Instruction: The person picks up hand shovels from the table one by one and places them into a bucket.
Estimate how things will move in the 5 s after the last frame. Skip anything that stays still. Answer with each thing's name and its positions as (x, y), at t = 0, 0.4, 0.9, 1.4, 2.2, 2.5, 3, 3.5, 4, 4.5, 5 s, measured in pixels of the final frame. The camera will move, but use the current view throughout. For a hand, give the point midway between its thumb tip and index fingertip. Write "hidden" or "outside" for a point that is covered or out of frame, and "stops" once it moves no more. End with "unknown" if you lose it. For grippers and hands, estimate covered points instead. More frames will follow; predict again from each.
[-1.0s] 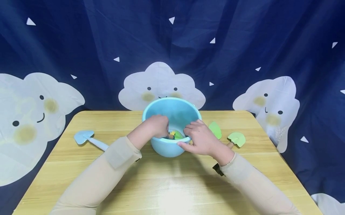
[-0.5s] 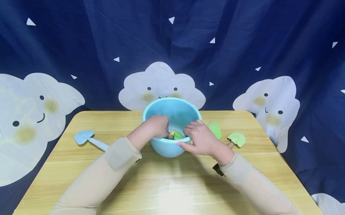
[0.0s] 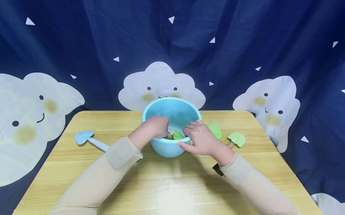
left hand: (167, 137) (167, 136) (167, 135) (166, 134) (166, 124) (165, 121) (155, 126) (143, 125) (127, 125) (116, 131) (112, 135)

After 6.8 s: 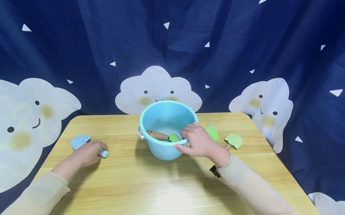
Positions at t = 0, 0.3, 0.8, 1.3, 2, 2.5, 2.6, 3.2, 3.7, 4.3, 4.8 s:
light blue plastic shovel: (88, 146) (88, 146) (89, 146) (89, 145) (93, 146) (101, 148) (102, 147) (107, 146) (109, 144) (109, 144) (113, 143)
left hand: (101, 155) (101, 155) (101, 153) (101, 153) (103, 152) (110, 151) (111, 151) (112, 148) (114, 145) (115, 142) (117, 140)

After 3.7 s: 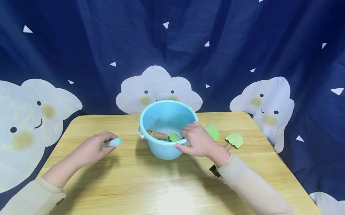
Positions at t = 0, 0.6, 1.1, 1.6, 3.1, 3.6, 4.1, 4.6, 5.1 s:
light blue plastic shovel: (108, 145) (108, 144) (111, 143) (118, 143) (123, 140) (122, 135) (118, 126) (117, 116) (117, 105)
left hand: (114, 145) (115, 142) (117, 140) (120, 139) (120, 134) (119, 129) (113, 120) (110, 111) (110, 103)

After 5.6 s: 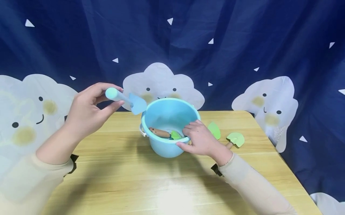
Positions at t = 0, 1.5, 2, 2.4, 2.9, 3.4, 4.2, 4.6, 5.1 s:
light blue plastic shovel: (127, 100) (157, 113) (160, 115) (161, 118) (164, 121) (166, 122) (166, 125) (163, 125) (163, 126)
left hand: (119, 98) (152, 111) (156, 113) (158, 114) (162, 116) (165, 118) (164, 122) (164, 125) (164, 127)

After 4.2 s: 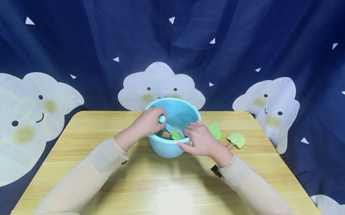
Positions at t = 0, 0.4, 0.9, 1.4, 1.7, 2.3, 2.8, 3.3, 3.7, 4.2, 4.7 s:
left hand: (164, 122) (165, 125) (165, 127) (164, 128) (163, 128) (161, 130) (163, 130) (164, 131) (164, 131) (162, 119) (163, 121)

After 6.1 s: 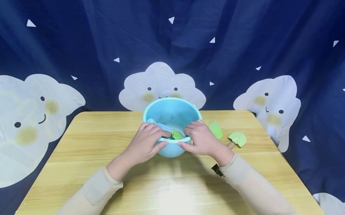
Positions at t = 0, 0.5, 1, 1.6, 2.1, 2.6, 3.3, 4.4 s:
right hand: (183, 143) (183, 143) (182, 143) (184, 135) (198, 129) (208, 132) (220, 146) (224, 155)

